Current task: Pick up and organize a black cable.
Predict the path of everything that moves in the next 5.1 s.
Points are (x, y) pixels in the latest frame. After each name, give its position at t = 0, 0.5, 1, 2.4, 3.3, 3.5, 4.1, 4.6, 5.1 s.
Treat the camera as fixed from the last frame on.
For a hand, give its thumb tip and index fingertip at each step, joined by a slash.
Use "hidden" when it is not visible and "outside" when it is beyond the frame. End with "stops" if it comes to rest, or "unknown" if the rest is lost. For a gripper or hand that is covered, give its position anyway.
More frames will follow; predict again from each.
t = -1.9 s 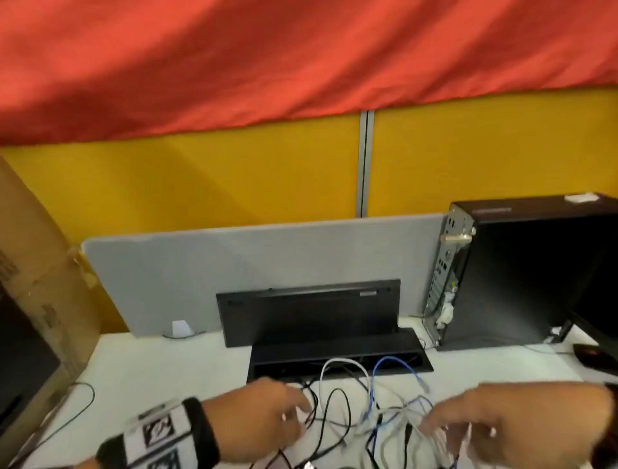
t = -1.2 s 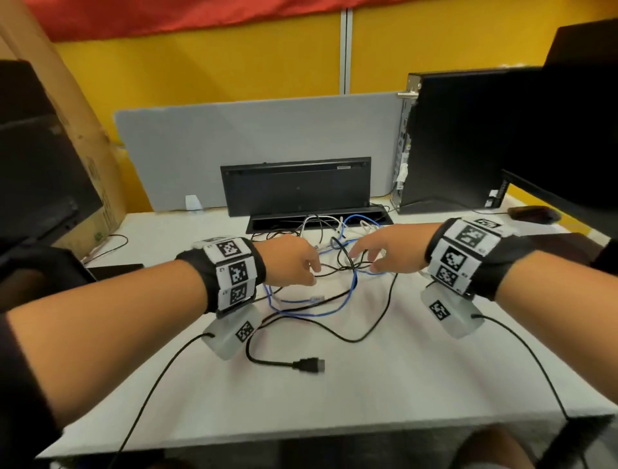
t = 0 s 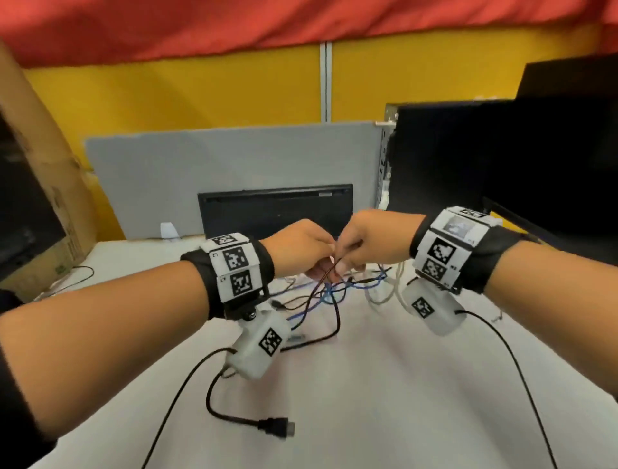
thin black USB cable: (330, 266) (322, 199) (305, 171) (277, 168) (325, 159) (335, 158) (333, 182) (295, 139) (312, 150)
left hand: (331, 249)/(338, 266) (310, 198)/(311, 217) (245, 157)/(243, 177) (210, 109)/(216, 127) (275, 149)/(271, 167) (255, 153)/(253, 171) (261, 148)/(260, 163) (232, 142)/(232, 160) (202, 129)/(208, 148)
right hand: (333, 270)/(338, 273) (330, 196)/(332, 201) (356, 160)/(361, 175) (378, 224)/(378, 219) (358, 137)/(365, 148) (396, 136)/(403, 149) (348, 160)/(345, 146) (330, 107)/(329, 117) (398, 114)/(395, 126)

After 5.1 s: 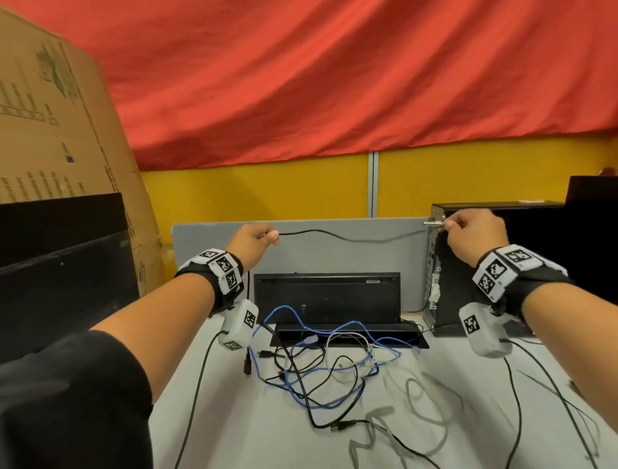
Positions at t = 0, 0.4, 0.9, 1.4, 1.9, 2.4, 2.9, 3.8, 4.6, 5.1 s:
thin black USB cable: (362, 241) (338, 231) (362, 240) (357, 243) (365, 253) (327, 267) (312, 301) (362, 265) (341, 295) (347, 275)
left hand: (275, 230)/(277, 245) (339, 228)/(337, 242) (282, 245)/(279, 259) (261, 253)/(258, 265) (266, 256)/(263, 274) (281, 226)/(288, 212) (291, 265)/(295, 242) (355, 278)/(373, 283) (340, 295)/(367, 293) (346, 273)/(368, 267)
right hand: (449, 222)/(446, 231) (333, 233)/(330, 237) (435, 230)/(433, 242) (449, 228)/(448, 237) (463, 243)/(459, 249) (405, 356)/(415, 371) (371, 312)/(395, 340) (389, 275)/(389, 297) (351, 272)/(359, 296) (364, 267)/(352, 281)

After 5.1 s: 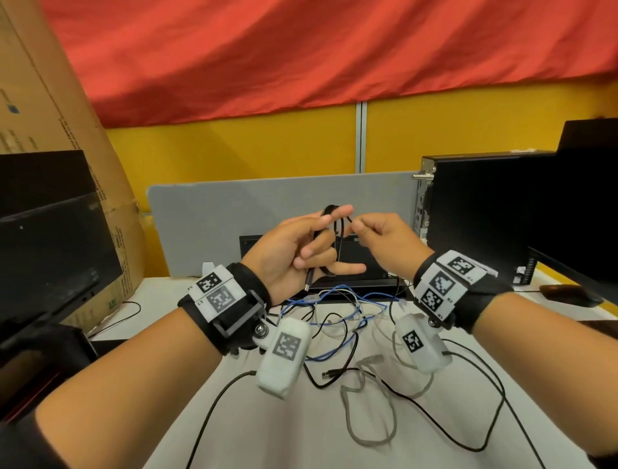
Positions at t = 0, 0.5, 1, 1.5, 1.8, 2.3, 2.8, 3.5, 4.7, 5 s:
thin black USB cable: (335, 227) (307, 236) (328, 242) (328, 217) (311, 228) (321, 242) (336, 219) (301, 209) (331, 259) (328, 256)
left hand: (334, 224)/(356, 218) (303, 206)/(310, 201) (330, 232)/(352, 229) (337, 226)/(348, 202) (321, 214)/(315, 194) (326, 233)/(336, 216) (340, 220)/(362, 207) (313, 198)/(315, 180) (327, 227)/(324, 251) (320, 222)/(322, 249)
right hand: (353, 219)/(340, 234) (324, 268)/(335, 290) (334, 208)/(341, 220) (341, 247)/(338, 268) (324, 265)/(343, 285) (337, 225)/(346, 236) (354, 205)/(339, 210) (321, 243)/(325, 263) (325, 233)/(319, 203) (337, 241)/(310, 234)

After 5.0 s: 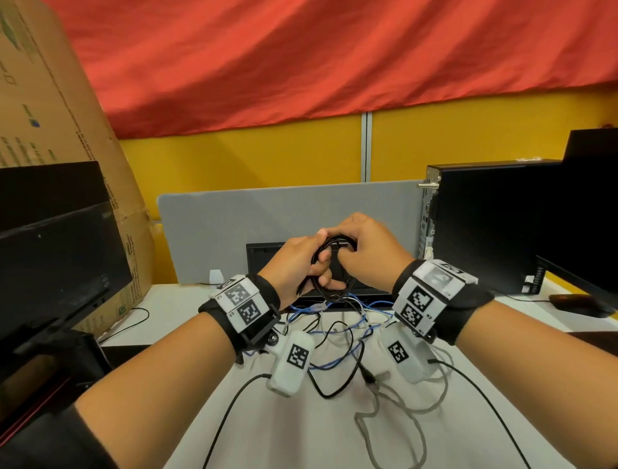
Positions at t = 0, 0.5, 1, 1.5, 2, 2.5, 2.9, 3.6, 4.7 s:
thin black USB cable: (334, 265) (331, 268) (332, 262) (333, 255) (322, 258) (332, 251) (337, 246) (330, 245) (318, 242)
left hand: (326, 231)/(328, 257) (319, 227)/(324, 251) (327, 228)/(334, 249) (329, 231)/(328, 250) (315, 234)/(315, 248) (314, 220)/(319, 233) (314, 217)/(324, 229) (312, 213)/(322, 231) (298, 212)/(307, 227)
right hand: (343, 249)/(316, 243) (331, 256)/(327, 233) (332, 229)/(331, 242) (346, 216)/(344, 235) (348, 213)/(337, 224) (356, 230)/(351, 233) (343, 235)/(331, 236) (325, 230)/(335, 249) (335, 227)/(332, 246)

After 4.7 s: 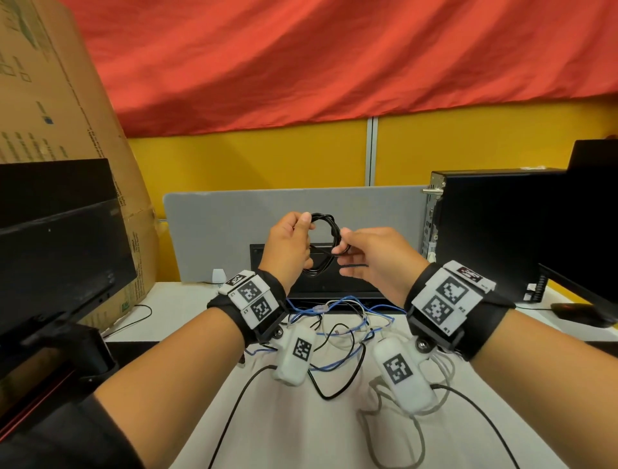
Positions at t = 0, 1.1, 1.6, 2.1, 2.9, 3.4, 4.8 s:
thin black USB cable: (323, 244) (334, 247) (336, 243) (335, 246) (320, 241) (346, 263) (347, 270)
left hand: (304, 214)/(312, 229) (321, 213)/(331, 227) (313, 214)/(325, 224) (315, 221)/(328, 229) (296, 217)/(310, 224) (332, 266)/(335, 252) (328, 258)/(337, 264)
right hand: (341, 230)/(337, 248) (368, 237)/(364, 239) (348, 238)/(336, 241) (346, 239)/(342, 226) (349, 256)/(350, 261) (371, 248)/(369, 246) (348, 267)/(348, 258)

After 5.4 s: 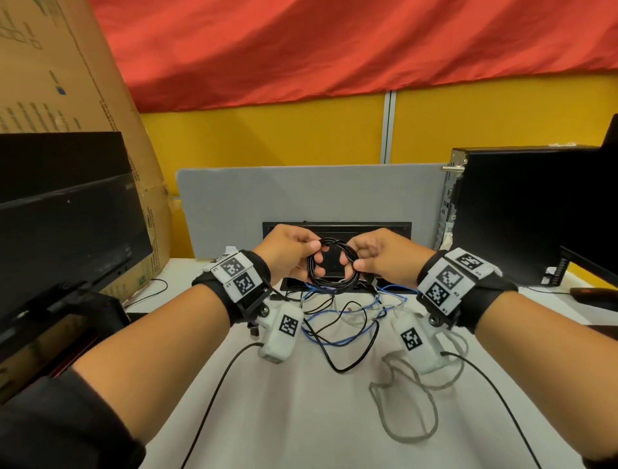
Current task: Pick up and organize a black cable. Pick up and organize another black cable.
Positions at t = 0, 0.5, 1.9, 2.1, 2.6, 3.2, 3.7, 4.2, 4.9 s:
thin black USB cable: (332, 265) (230, 333) (229, 357) stops
thick black HDMI cable: (343, 370) (343, 370) (328, 286) (333, 234) (357, 174) (352, 162) (340, 134) (352, 163) (372, 166)
left hand: (316, 244)/(325, 249) (233, 309)/(240, 308) (309, 269)/(308, 273) (312, 229)/(311, 235) (317, 176)/(314, 192) (285, 154)/(280, 169) (217, 158)/(214, 170) (222, 163)/(223, 173) (252, 161)/(254, 170)
right hand: (351, 267)/(342, 265) (277, 302)/(282, 307) (329, 318)/(342, 322) (347, 247)/(343, 259) (393, 170)/(422, 188) (410, 172)/(427, 189) (431, 202)/(435, 221) (479, 162)/(500, 192) (494, 208)/(499, 236)

